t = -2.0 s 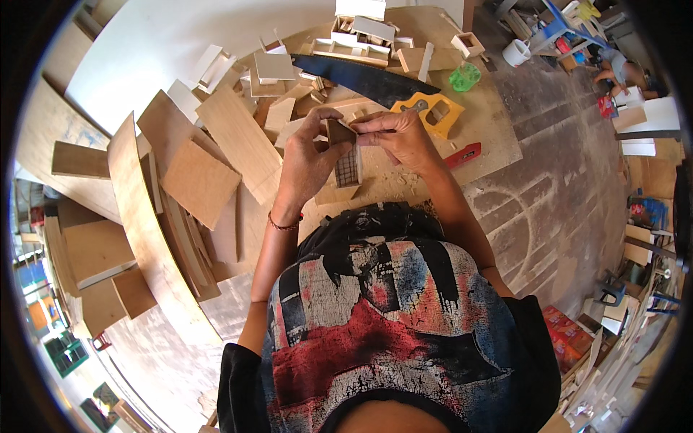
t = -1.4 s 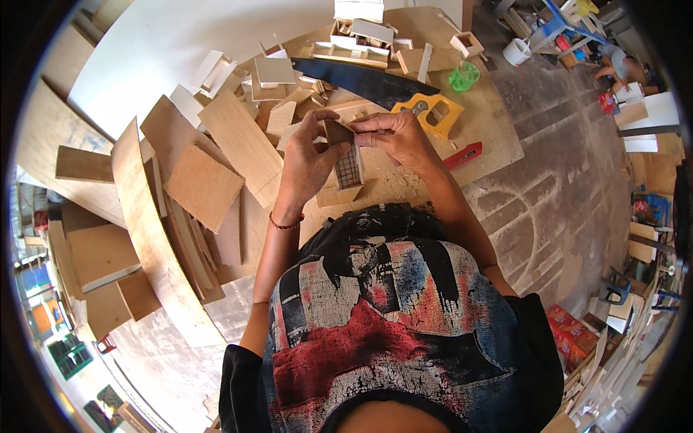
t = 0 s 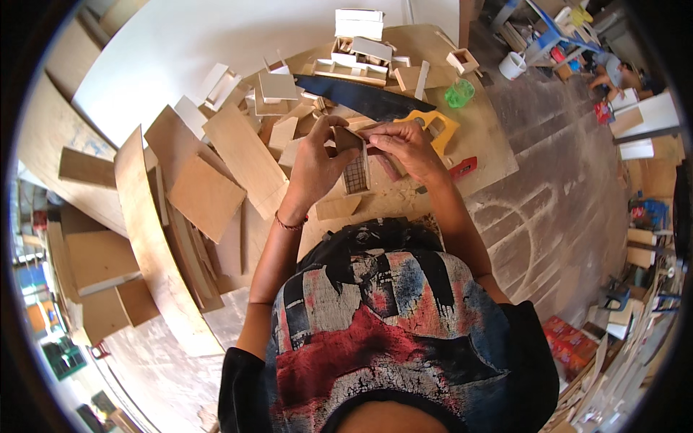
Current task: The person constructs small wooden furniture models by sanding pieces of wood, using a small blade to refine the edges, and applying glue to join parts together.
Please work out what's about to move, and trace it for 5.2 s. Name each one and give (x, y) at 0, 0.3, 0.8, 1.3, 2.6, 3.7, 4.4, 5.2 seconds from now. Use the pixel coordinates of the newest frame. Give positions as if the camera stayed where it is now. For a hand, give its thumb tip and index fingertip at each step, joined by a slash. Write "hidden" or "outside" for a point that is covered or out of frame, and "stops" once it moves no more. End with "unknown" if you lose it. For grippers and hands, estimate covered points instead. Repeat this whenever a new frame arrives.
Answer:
small wooden cabinet model with lattice panel: (353, 161) (350, 148) (355, 153) (384, 169) (440, 145) hidden hidden hidden
thin wooden glue stick: (458, 89) (458, 89) (458, 89) (458, 89) (458, 89) (458, 89) (488, 84) (480, 91)
tiny wood strip: (356, 134) (353, 124) (357, 128) (388, 147) (451, 116) hidden hidden hidden
left hand: (354, 150)/(346, 126) (351, 138)/(343, 114) (361, 143)/(351, 120) (388, 161)/(385, 140) (447, 136)/(430, 117) (444, 123)/(426, 99) (477, 103)/(447, 64) (481, 103)/(469, 76)
right hand: (372, 139)/(362, 134) (371, 130)/(359, 121) (366, 131)/(362, 128) (397, 150)/(398, 147) (457, 118)/(457, 123) (465, 87)/(463, 82) (484, 89)/(492, 84) (491, 106)/(482, 89)

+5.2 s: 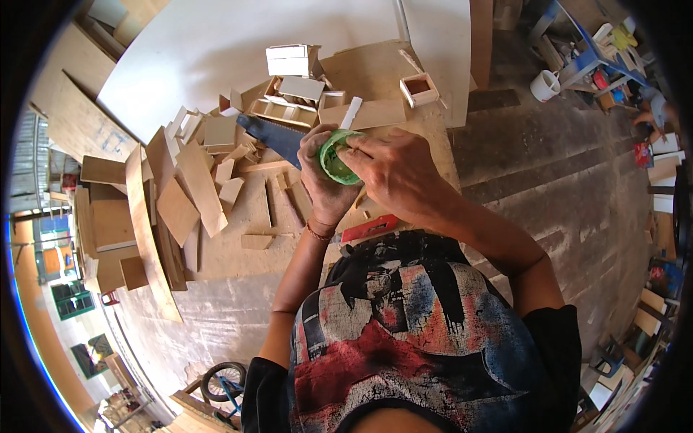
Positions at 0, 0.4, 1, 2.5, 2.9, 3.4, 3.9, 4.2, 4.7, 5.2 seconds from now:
green plastic cup: (342, 158) (343, 162) (354, 155) (386, 150) (422, 143) (440, 153) (432, 156) (408, 151) stops
thin wooden glue stick: (340, 155) (341, 158) hidden hidden hidden hidden hidden (415, 159) (411, 153) hidden
left hand: (371, 161)/(329, 136) (373, 165)/(332, 134) (372, 161)/(337, 127) (389, 161)/(387, 128) (413, 145)/(424, 112) (422, 155)/(436, 124) (416, 164)/(419, 122) (420, 159)/(393, 120) (414, 157)/(396, 127) (409, 158)/(396, 129)
right hand: (364, 171)/(346, 152) (369, 176)/(351, 157) (366, 182)/(355, 165) (399, 183)/(392, 166) (427, 165)/(422, 147) (446, 162)/(441, 154) (443, 168)/(438, 161) (427, 166)/(425, 157) (427, 169)/(421, 156) (415, 168)/(416, 165)

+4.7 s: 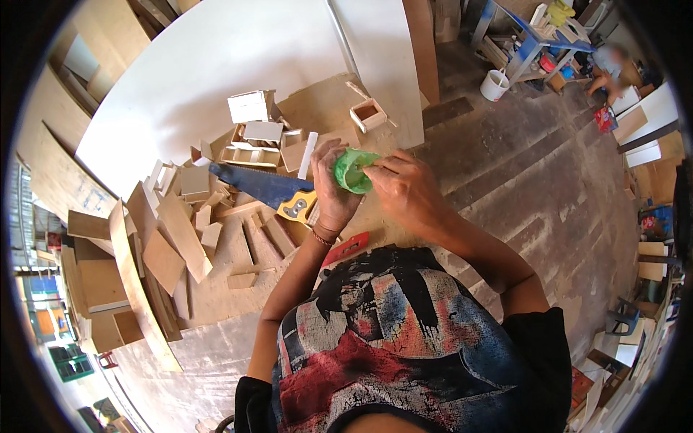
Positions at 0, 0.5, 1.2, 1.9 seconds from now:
green plastic cup: (356, 171) (360, 172) (374, 165) (400, 167)
thin wooden glue stick: (362, 168) hidden hidden (410, 172)
left hand: (368, 173)/(345, 148) (364, 175)/(346, 150) (365, 170)/(357, 146) (387, 171)/(391, 147)
right hand: (378, 179)/(370, 168) (368, 181)/(369, 178) (382, 176)/(383, 175) (411, 170)/(408, 168)

